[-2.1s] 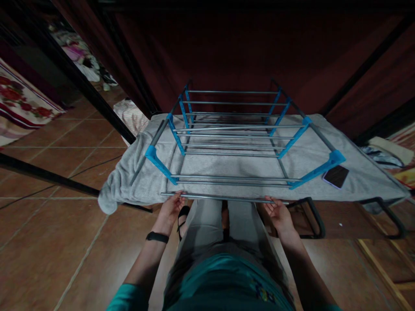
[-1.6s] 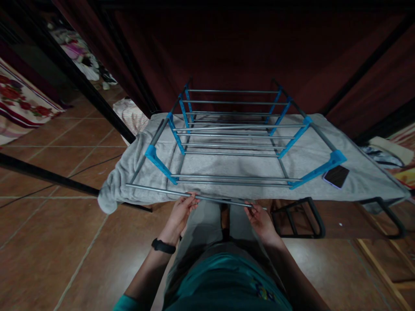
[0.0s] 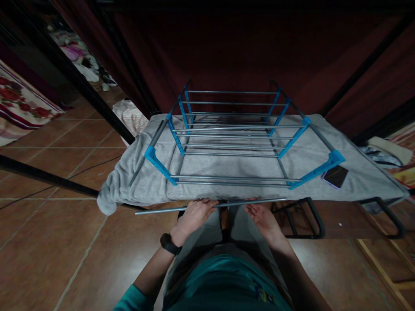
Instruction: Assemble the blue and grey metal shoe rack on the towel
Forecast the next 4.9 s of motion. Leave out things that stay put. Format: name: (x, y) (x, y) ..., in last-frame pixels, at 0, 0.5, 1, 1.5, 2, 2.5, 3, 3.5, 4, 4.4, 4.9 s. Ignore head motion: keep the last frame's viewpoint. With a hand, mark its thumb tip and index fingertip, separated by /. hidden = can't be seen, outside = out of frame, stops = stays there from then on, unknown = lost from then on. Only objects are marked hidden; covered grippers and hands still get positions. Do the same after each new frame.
grey metal rod: (214, 206) (218, 202) (232, 197) (233, 194) (233, 191) stops
left hand: (216, 210)/(220, 205) (207, 207)/(211, 204) (190, 200)/(194, 198) (183, 196)/(185, 194) (183, 194)/(183, 191) (186, 193)/(183, 188) (181, 188)/(179, 185) stops
right hand: (254, 206)/(254, 203) (265, 198)/(265, 197) (274, 196)/(276, 195) (276, 196)/(278, 194) (279, 191)/(279, 189) (279, 189)/(279, 188) (277, 187)/(278, 186) (276, 186)/(278, 186) (275, 189)/(277, 188) stops

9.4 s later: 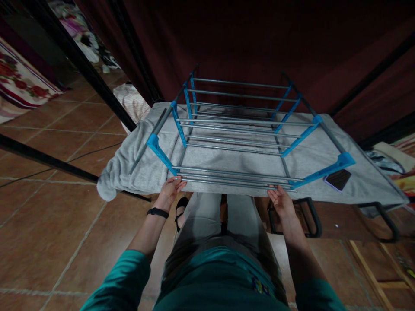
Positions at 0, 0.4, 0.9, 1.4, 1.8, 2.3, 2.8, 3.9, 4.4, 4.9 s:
right hand: (277, 187)/(278, 188) (279, 187)/(278, 188) (288, 190)/(289, 190) (286, 190)/(288, 190) (286, 189)/(288, 191) (286, 189)/(288, 191) (285, 192)/(286, 192) (281, 186)/(285, 190) (288, 181)/(291, 186) (292, 177)/(296, 181)

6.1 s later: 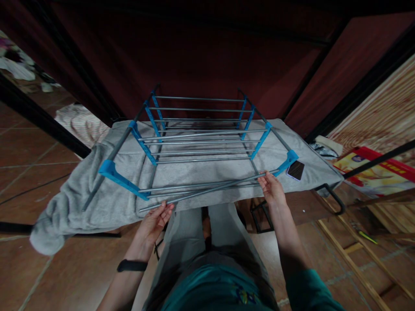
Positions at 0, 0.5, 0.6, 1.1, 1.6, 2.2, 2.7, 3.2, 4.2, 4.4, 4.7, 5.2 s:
grey metal rod: (216, 188) (213, 187) (216, 186) (209, 187) (207, 184) (207, 183) (206, 186) (206, 188) (159, 151) (201, 189) (207, 199) (204, 202)
left hand: (167, 207)/(166, 204) (164, 202)/(163, 201) (163, 200)/(161, 201) (161, 195)/(162, 200) (157, 202)/(160, 199) (154, 205)/(158, 199) (137, 198)/(131, 198) (132, 199)/(129, 199) (184, 201)/(187, 193) (183, 207)/(188, 202) (184, 215)/(190, 208) (180, 214)/(185, 210)
right hand: (266, 171)/(268, 174) (266, 173)/(268, 175) (267, 173)/(268, 175) (266, 175)/(268, 175) (264, 177)/(267, 176) (264, 176)/(265, 175) (264, 176)/(265, 177) (264, 178)/(267, 179) (210, 221)/(209, 218) (223, 207)/(219, 202) (241, 196)/(236, 186) (251, 185)/(251, 185)

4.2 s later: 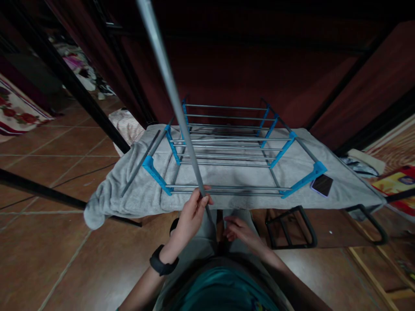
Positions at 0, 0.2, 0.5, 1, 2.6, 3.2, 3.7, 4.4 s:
grey metal rod: (191, 151) (223, 190) (226, 201) (223, 203) (235, 206) (241, 208) (240, 207) (232, 200)
left hand: (208, 199)/(210, 192) (206, 204)/(211, 200) (205, 212)/(210, 207) (201, 211)/(205, 208) (179, 204)/(177, 202) (177, 209)/(184, 203) (177, 208)/(182, 204) (173, 202)/(172, 197)
right hand: (228, 223)/(226, 220) (242, 210)/(238, 205) (262, 202)/(257, 191) (273, 193)/(272, 193) unknown

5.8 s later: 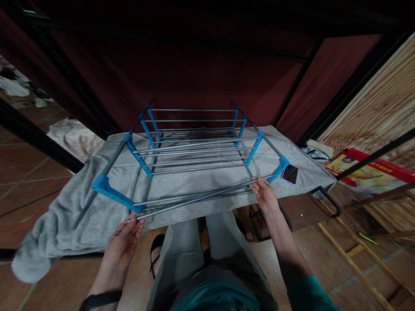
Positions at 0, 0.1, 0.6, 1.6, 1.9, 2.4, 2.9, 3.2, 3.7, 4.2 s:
grey metal rod: (209, 196) (208, 196) (205, 192) (195, 190) (196, 187) (201, 185) stops
left hand: (137, 222)/(136, 215) (137, 221)/(136, 214) (129, 213)/(129, 207) (131, 195)/(134, 201) (135, 194)/(137, 202) (125, 195)/(109, 188) (127, 199)/(118, 191) (127, 201)/(119, 192) (130, 202)/(122, 194) (130, 203)/(123, 195)
right hand: (257, 178)/(260, 181) (257, 178)/(260, 181) (258, 178)/(260, 181) (198, 195)/(193, 187) (196, 191)/(186, 187) (197, 190)/(186, 185) (198, 191)/(187, 187) (198, 192)/(188, 188) (197, 192)/(187, 190) (193, 195)/(188, 188)

